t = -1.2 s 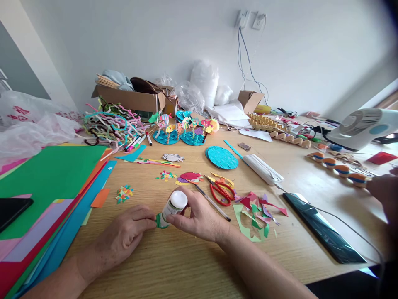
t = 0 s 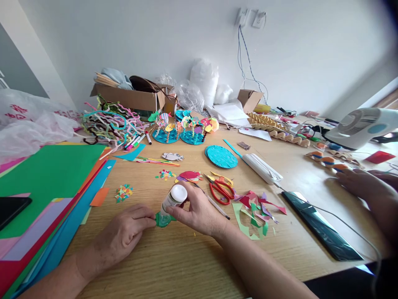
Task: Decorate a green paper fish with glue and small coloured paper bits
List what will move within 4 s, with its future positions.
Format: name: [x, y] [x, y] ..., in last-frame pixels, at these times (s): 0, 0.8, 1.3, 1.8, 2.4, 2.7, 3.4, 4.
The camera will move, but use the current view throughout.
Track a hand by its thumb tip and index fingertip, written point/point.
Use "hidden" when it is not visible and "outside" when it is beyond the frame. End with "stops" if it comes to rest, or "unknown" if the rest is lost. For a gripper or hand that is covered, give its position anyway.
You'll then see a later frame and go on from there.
small white glue bottle: [175, 199] [174, 202] [172, 202] [180, 196] [178, 199] [184, 188] [177, 186] [157, 148]
left hand: [144, 220]/[160, 228] [145, 220]/[159, 229] [145, 220]/[159, 229] [144, 219]/[158, 229] [144, 221]/[160, 228] [141, 220]/[160, 228] [183, 193]/[185, 179] [121, 168]/[129, 167]
right hand: [167, 210]/[175, 201] [165, 214]/[173, 205] [164, 213]/[172, 204] [173, 206]/[177, 199] [171, 210]/[176, 201] [183, 186]/[184, 186] [191, 182]/[182, 182] [154, 163]/[156, 155]

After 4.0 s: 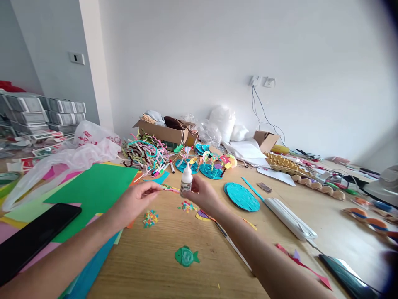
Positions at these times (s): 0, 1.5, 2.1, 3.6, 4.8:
small white glue bottle: [187, 180] [178, 173] stops
left hand: [160, 195]/[164, 195] [141, 224]/[145, 227] [143, 212]/[143, 216] [151, 211]/[148, 209] [157, 209]/[157, 203]
right hand: [183, 194]/[185, 186] [217, 229]/[213, 234] [217, 231]/[214, 239] [211, 240]/[208, 248] [207, 247]/[201, 253]

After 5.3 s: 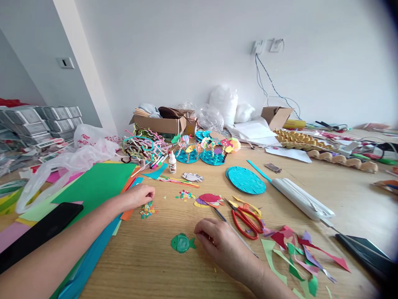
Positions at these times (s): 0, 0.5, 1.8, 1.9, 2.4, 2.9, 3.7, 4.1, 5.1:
tiny yellow paper bit: hidden hidden [182, 213] [182, 214] [183, 217] [186, 217] [183, 218] [181, 222] hidden
right hand: [201, 235]/[195, 241] [202, 236]/[195, 241] [186, 217]/[184, 220] [187, 216]/[184, 220] [187, 218]/[187, 220] [189, 218]/[188, 218] [187, 223]/[187, 227] [186, 228]/[186, 230] [191, 222]/[186, 226]

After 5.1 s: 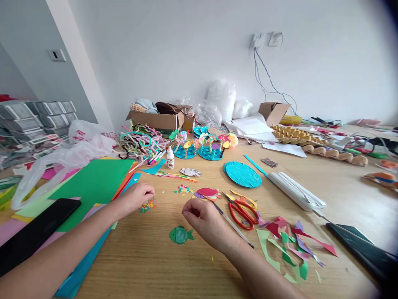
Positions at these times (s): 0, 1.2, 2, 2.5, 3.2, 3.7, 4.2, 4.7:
tiny green paper bit: hidden hidden hidden hidden hidden [157, 199] [167, 203] [150, 201]
left hand: [153, 195]/[150, 201] [147, 198]/[147, 194] [152, 201]/[147, 201] [152, 199]/[152, 195] [149, 194]/[149, 191] [159, 202]/[155, 201] [167, 206]/[166, 206] [151, 204]/[149, 204]
right hand: [189, 215]/[184, 219] [190, 217]/[185, 223] [190, 219]/[184, 225] [190, 219]/[185, 226] [190, 219]/[185, 227] [184, 215]/[178, 217] [171, 207]/[169, 211] [164, 204]/[158, 208]

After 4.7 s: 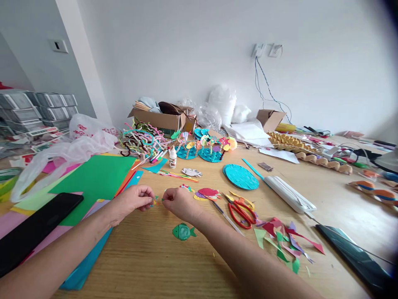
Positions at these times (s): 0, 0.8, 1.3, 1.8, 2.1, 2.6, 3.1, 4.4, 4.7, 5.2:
tiny green paper bit: [155, 199] [169, 203] [173, 206] [175, 207] [177, 206] [178, 207] [178, 209] [182, 224] hidden hidden
left hand: [156, 201]/[153, 201] [170, 206]/[169, 206] [173, 208]/[173, 207] [177, 208]/[175, 209] [177, 208]/[175, 209] [177, 210]/[176, 211] [177, 211]/[176, 213] [169, 223]/[174, 233] [169, 226]/[177, 235] [167, 228]/[178, 236]
right hand: [167, 202]/[162, 205] [173, 205]/[170, 207] [178, 207]/[175, 211] [180, 209]/[177, 212] [181, 208]/[178, 211] [182, 212]/[181, 216] [183, 213]/[181, 215] [188, 226]/[183, 230] stops

